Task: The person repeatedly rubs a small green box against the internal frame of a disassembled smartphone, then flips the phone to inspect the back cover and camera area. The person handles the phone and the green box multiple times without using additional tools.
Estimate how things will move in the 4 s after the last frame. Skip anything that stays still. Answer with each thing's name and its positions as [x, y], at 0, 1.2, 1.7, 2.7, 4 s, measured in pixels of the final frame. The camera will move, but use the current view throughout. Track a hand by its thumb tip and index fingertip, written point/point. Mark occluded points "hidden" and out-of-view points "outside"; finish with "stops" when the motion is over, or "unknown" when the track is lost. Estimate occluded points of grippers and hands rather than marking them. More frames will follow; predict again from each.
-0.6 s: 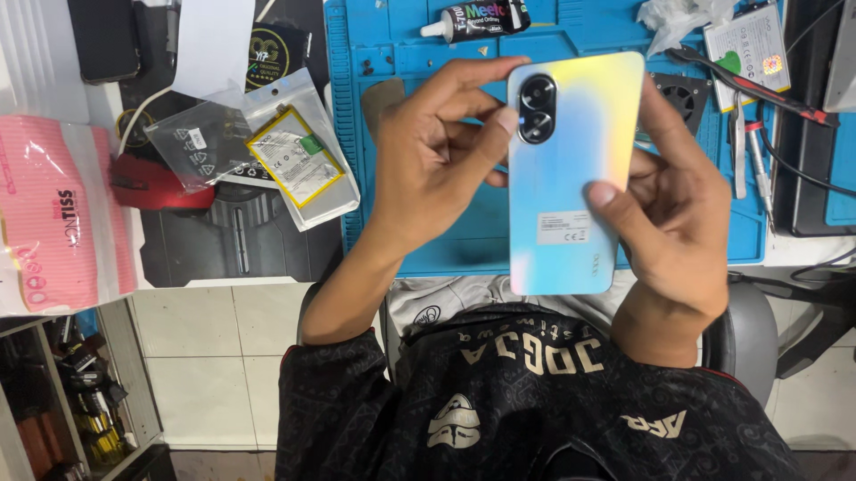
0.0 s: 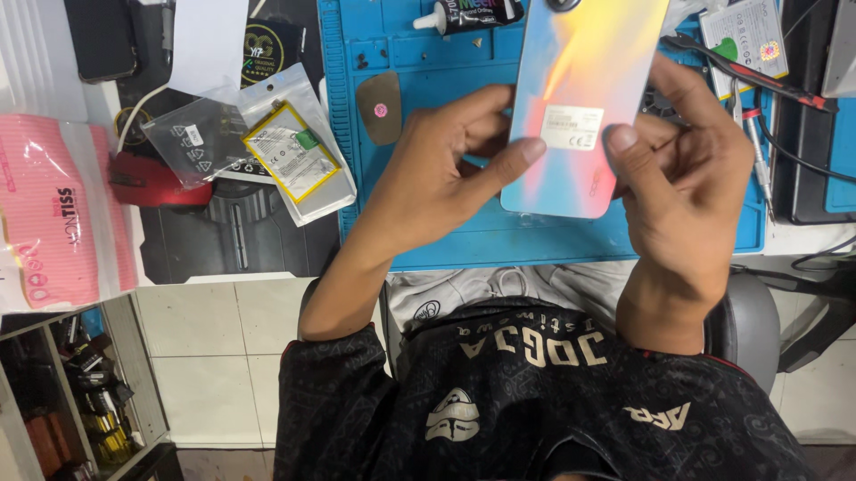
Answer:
light blue smartphone: [580, 91] [561, 60] [566, 65] [549, 68] [555, 86]
left hand: [541, 143]/[543, 94] [529, 179]/[520, 88] [532, 139]/[507, 121] [528, 122]/[498, 95] [520, 111]/[504, 59]
right hand: [611, 132]/[630, 66] [609, 132]/[644, 65] [562, 134]/[614, 66] [558, 121]/[585, 91] [591, 88]/[590, 68]

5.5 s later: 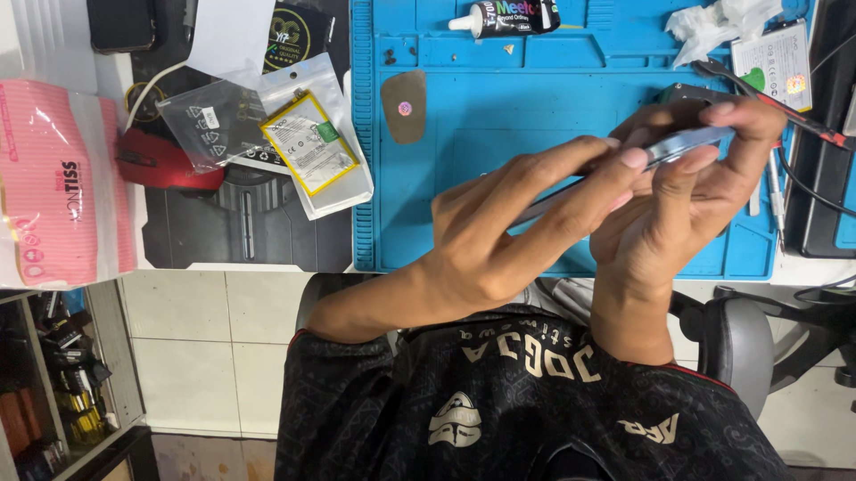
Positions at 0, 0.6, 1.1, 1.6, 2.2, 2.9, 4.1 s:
light blue smartphone: [645, 160] [654, 199] [645, 190] [644, 182] [647, 190] [633, 195] [656, 192]
left hand: [617, 192]/[636, 157] [645, 233]/[649, 154] [653, 232]/[639, 131] [660, 230]/[638, 142] [654, 234]/[645, 153] [657, 232]/[620, 151] [660, 228]/[627, 177]
right hand: [694, 153]/[698, 125] [689, 200]/[724, 194] [680, 179]/[695, 159] [692, 186]/[673, 156] [696, 204]/[670, 165] [697, 205]/[657, 177] [746, 199]/[693, 184]

